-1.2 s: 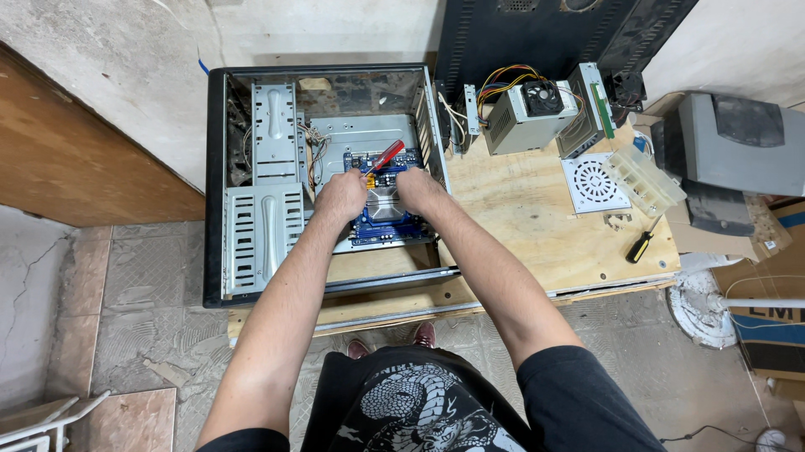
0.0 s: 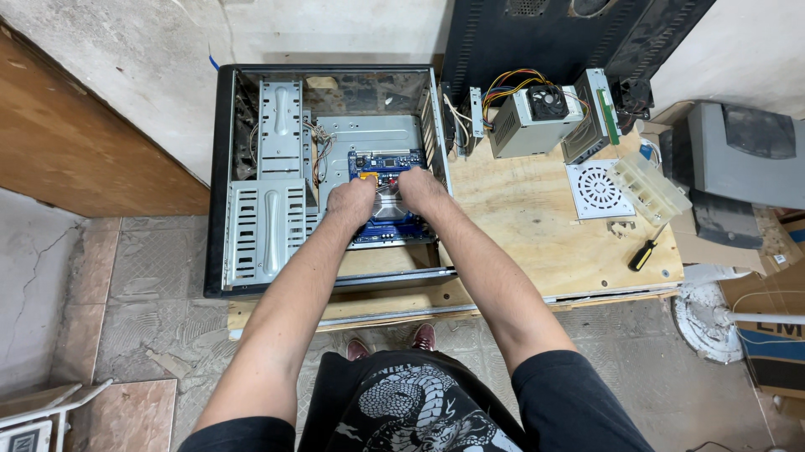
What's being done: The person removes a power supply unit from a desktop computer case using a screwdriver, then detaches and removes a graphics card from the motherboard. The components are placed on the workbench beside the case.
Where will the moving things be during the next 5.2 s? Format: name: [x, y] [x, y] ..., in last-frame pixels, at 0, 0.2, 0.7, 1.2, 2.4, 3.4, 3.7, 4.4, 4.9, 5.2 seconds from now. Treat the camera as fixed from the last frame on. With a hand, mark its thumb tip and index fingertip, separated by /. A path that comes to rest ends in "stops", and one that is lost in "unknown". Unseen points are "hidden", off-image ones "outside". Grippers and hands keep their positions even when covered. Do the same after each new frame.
red-handled screwdriver: [387, 183] [387, 184] [389, 185] [390, 187] [374, 130] [429, 117] [418, 129] [401, 134] [403, 139] [402, 144]
metal heatsink retention clip: hidden hidden hidden hidden [380, 166] [496, 159] [517, 174] [528, 163] [535, 160] [539, 154]
left hand: [364, 199]/[371, 192] [364, 197]/[370, 190] [364, 194]/[373, 189] [362, 194]/[369, 193] [361, 173]/[356, 171] [421, 147]/[416, 159] [417, 158]/[411, 165] [398, 163]/[389, 169] stops
right hand: [408, 195]/[407, 195] [409, 195]/[408, 196] [411, 194]/[409, 193] [412, 192]/[410, 193] [398, 175]/[396, 163] [508, 166]/[501, 159] [523, 183]/[514, 175] [513, 187]/[518, 172] [513, 189]/[526, 171] [517, 184]/[533, 166]

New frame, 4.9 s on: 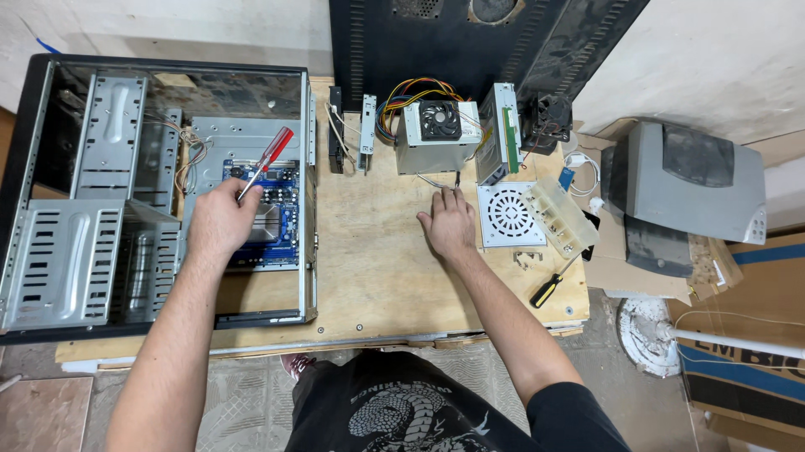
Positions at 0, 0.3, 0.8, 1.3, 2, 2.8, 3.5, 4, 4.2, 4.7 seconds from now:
red-handled screwdriver: [265, 161] [266, 165] [266, 158] [238, 135] [224, 138] [185, 123] [198, 130] [211, 129] stops
aluminium CPU heatsink: [263, 222] [263, 222] [263, 222] [263, 222] [263, 224] [231, 177] [243, 157] stops
left hand: [259, 194]/[255, 199] [258, 196]/[253, 201] [249, 193]/[255, 191] [213, 171]/[224, 168] [204, 170]/[219, 167] [200, 158]/[197, 160] [215, 160]/[219, 152] [232, 159]/[232, 156] [230, 161]/[229, 157] [229, 163]/[225, 156]
right hand: [418, 214]/[436, 193] [423, 208]/[444, 189] [407, 196]/[415, 187] [253, 199]/[253, 169] [265, 252]/[257, 206] [220, 193]/[238, 155] [218, 163]/[262, 130] [241, 144]/[250, 136] [249, 142]/[242, 148] [237, 151]/[250, 135]

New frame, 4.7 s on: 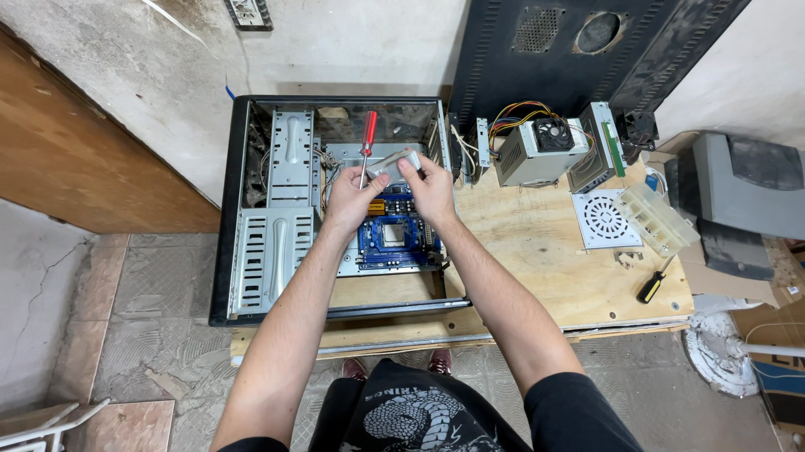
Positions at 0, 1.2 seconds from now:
red-handled screwdriver: [367, 144] [353, 130]
aluminium CPU heatsink: [394, 167] [376, 172]
left hand: [390, 171]/[372, 168] [381, 169]/[362, 152]

